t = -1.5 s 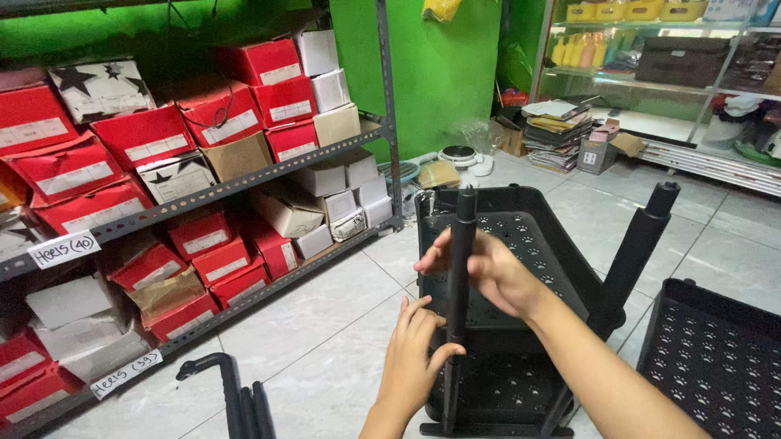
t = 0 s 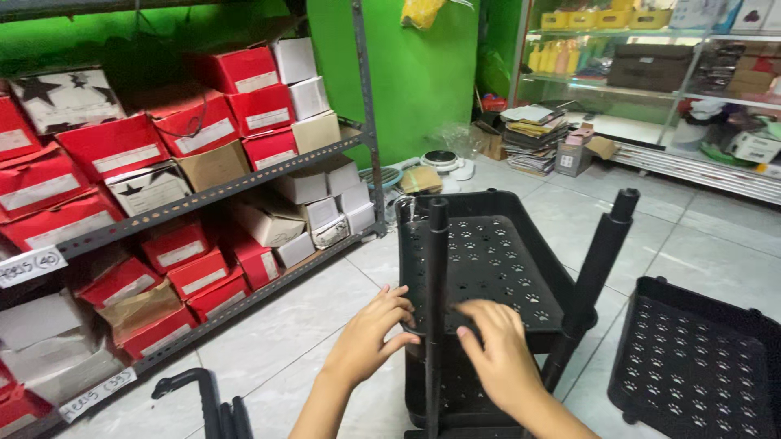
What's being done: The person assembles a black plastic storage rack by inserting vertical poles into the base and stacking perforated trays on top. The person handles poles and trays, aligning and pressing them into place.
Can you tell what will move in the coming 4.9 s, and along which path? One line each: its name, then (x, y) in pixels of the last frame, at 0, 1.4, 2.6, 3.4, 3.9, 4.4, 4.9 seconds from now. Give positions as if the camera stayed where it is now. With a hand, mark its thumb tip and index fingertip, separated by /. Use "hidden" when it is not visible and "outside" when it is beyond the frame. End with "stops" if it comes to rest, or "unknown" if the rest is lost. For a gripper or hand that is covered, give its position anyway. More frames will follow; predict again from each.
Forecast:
black plastic storage rack: (486, 299) (453, 302) (449, 292) (449, 296) (456, 300) (469, 298) (473, 299)
left hand: (422, 341)/(409, 319) (505, 357)/(476, 347) (450, 321)/(436, 310) (427, 319)/(418, 296) (404, 319)/(401, 308) (446, 332)/(445, 320) (414, 347)/(405, 329)
right hand: (460, 328)/(460, 308) (519, 327)/(516, 324) (488, 352)/(464, 317) (458, 338)/(452, 304) (461, 327)/(450, 310) (499, 323)/(489, 310) (429, 345)/(433, 324)

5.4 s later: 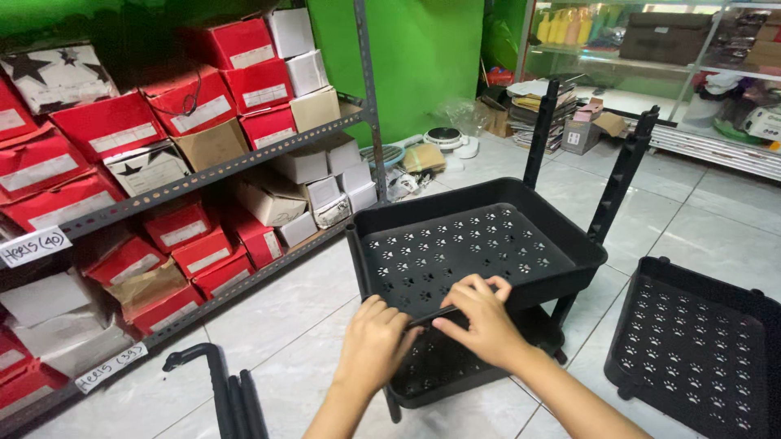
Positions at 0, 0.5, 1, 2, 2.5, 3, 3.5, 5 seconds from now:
black plastic storage rack: (466, 278) (471, 275) (473, 277) (457, 265) (453, 269) (462, 257) stops
black plastic pole: (253, 406) (253, 406) (253, 406) (253, 406) (253, 406) (253, 406) (253, 406) (278, 359)
left hand: (417, 332)/(404, 328) (483, 343)/(468, 337) (431, 351)/(421, 303) (494, 334)/(457, 304) (488, 332)/(461, 297) (330, 360)/(314, 333) outside/(219, 419) (276, 408)/(259, 374)
right hand: (435, 326)/(448, 312) (487, 307)/(502, 311) (460, 357)/(460, 339) (512, 331)/(527, 322) (512, 326)/(516, 315) (354, 369)/(353, 352) (274, 421)/(283, 399) (290, 372)/(298, 355)

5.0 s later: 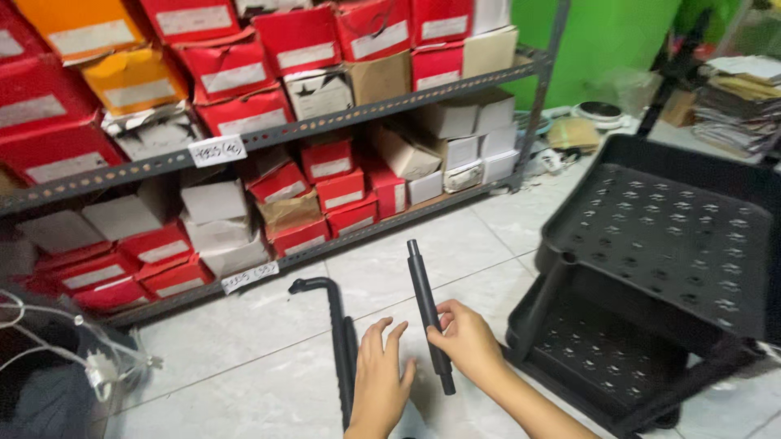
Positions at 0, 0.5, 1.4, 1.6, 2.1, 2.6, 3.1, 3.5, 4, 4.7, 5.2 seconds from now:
black plastic storage rack: (659, 262) (659, 262) (622, 269) stops
black plastic pole: (431, 317) (558, 296) outside outside outside outside outside outside outside outside outside
left hand: (413, 363)/(402, 324) (538, 349)/(533, 300) (742, 392)/(730, 322) (734, 385)/(719, 326) (738, 386)/(719, 331) (736, 385)/(717, 330) (737, 384)/(714, 330) (737, 385)/(716, 330) (735, 386)/(712, 332) stops
right hand: (430, 332)/(436, 315) (549, 318)/(556, 290) (780, 298)/outside outside (768, 319)/(778, 279) (779, 320)/(767, 279) outside/(759, 280) outside/(765, 283) (767, 297)/(772, 288) outside/(749, 289) (756, 298)/(768, 299)

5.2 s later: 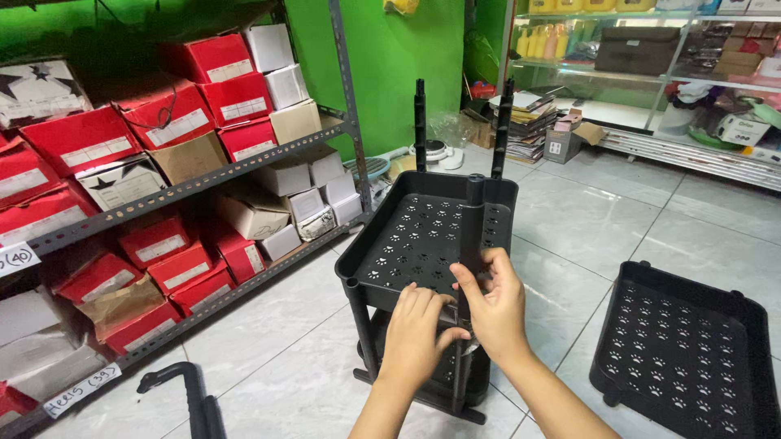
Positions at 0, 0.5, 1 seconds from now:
right hand: (456, 269)/(467, 267) (495, 233)/(452, 256) (497, 227)/(484, 264)

